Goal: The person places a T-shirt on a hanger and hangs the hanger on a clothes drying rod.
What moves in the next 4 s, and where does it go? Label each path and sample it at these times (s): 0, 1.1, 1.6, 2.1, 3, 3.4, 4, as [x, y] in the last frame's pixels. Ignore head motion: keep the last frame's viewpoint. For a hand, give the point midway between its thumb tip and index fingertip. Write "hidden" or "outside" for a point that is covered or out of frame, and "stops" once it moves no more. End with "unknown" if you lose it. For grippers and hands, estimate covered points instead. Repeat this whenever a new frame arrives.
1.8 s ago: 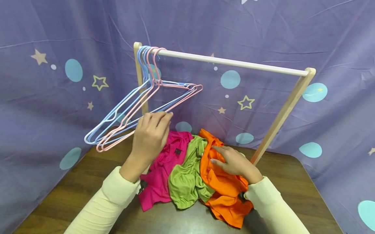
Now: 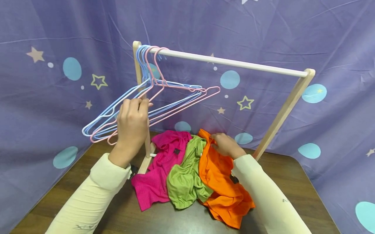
pink wire hanger: [163, 99] [176, 91] [180, 101] [178, 114] [176, 128] [175, 133] [179, 134]
left hand: [144, 101] [156, 95] [159, 106] [158, 121] [153, 133] [152, 138] [157, 142]
right hand: [206, 142] [207, 132] [208, 129] [201, 138] [213, 132] [217, 129] [219, 127]

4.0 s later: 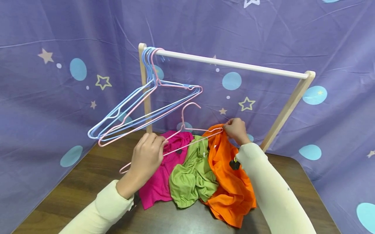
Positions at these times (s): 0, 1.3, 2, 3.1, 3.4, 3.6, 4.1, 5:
pink wire hanger: [182, 135] [183, 135] [186, 135] stops
orange T-shirt: [230, 177] [228, 178] [227, 179] [224, 177] stops
left hand: [161, 141] [165, 144] [167, 144] stops
right hand: [221, 127] [213, 129] [208, 131] [194, 129] [204, 123] [206, 127] stops

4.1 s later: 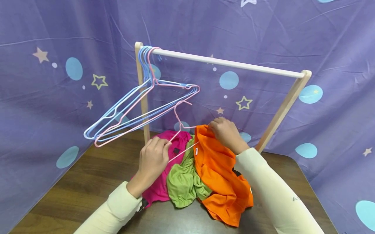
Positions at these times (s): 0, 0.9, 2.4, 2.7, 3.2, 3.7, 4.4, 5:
pink wire hanger: [183, 134] [185, 134] [190, 133] [194, 130] [197, 127] [200, 125] [205, 126] [213, 123]
left hand: [165, 144] [167, 143] [173, 142] [178, 141] [198, 156] [205, 166] [202, 168] [188, 162]
right hand: [206, 128] [203, 128] [196, 128] [199, 124] [203, 123] [205, 122] [210, 124] [216, 121]

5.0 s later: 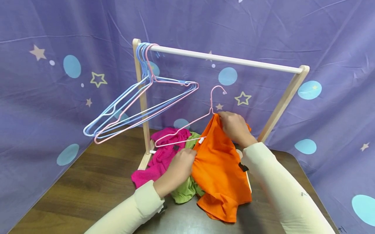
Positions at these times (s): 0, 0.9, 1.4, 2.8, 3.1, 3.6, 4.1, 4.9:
pink wire hanger: [212, 120] [224, 117] [226, 117] [224, 116] [226, 116] [222, 120] [220, 121] [206, 122]
orange T-shirt: [221, 168] [212, 166] [210, 164] [209, 164] [210, 164] [208, 166] [207, 164] [203, 163]
left hand: [188, 159] [172, 148] [164, 146] [173, 144] [173, 143] [171, 143] [169, 134] [172, 130]
right hand: [215, 118] [225, 117] [229, 118] [228, 114] [230, 115] [227, 119] [224, 120] [215, 122]

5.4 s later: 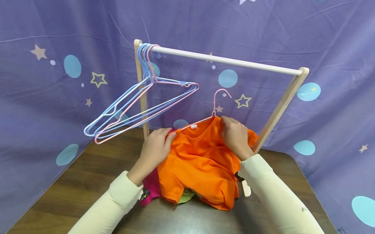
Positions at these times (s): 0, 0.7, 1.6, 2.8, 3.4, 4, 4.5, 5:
pink wire hanger: [213, 122] [212, 123] [200, 124] [194, 123] [193, 123] [196, 124] [200, 123] [206, 122]
orange T-shirt: [203, 163] [200, 163] [195, 161] [192, 162] stops
left hand: [170, 132] [163, 132] [170, 124] [166, 124] [165, 124] [167, 127] [165, 128] [164, 129]
right hand: [218, 121] [216, 123] [205, 124] [209, 129] [212, 130] [194, 123] [199, 121] [204, 118]

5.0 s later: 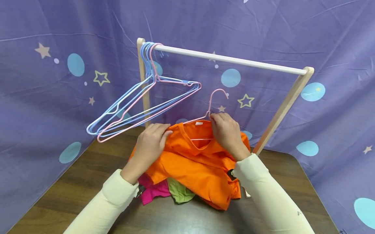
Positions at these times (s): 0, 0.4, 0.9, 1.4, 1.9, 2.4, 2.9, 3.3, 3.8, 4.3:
pink wire hanger: [208, 122] [213, 120] [219, 121] [221, 121] [212, 123] [207, 125] [201, 119] [196, 114] [193, 113] [192, 115]
left hand: [166, 129] [153, 128] [144, 131] [146, 132] [169, 129] [170, 129] [165, 125] [158, 121] [155, 120] [155, 122]
right hand: [207, 118] [211, 117] [216, 117] [219, 118] [210, 121] [205, 122] [213, 118] [220, 119] [227, 121] [230, 124]

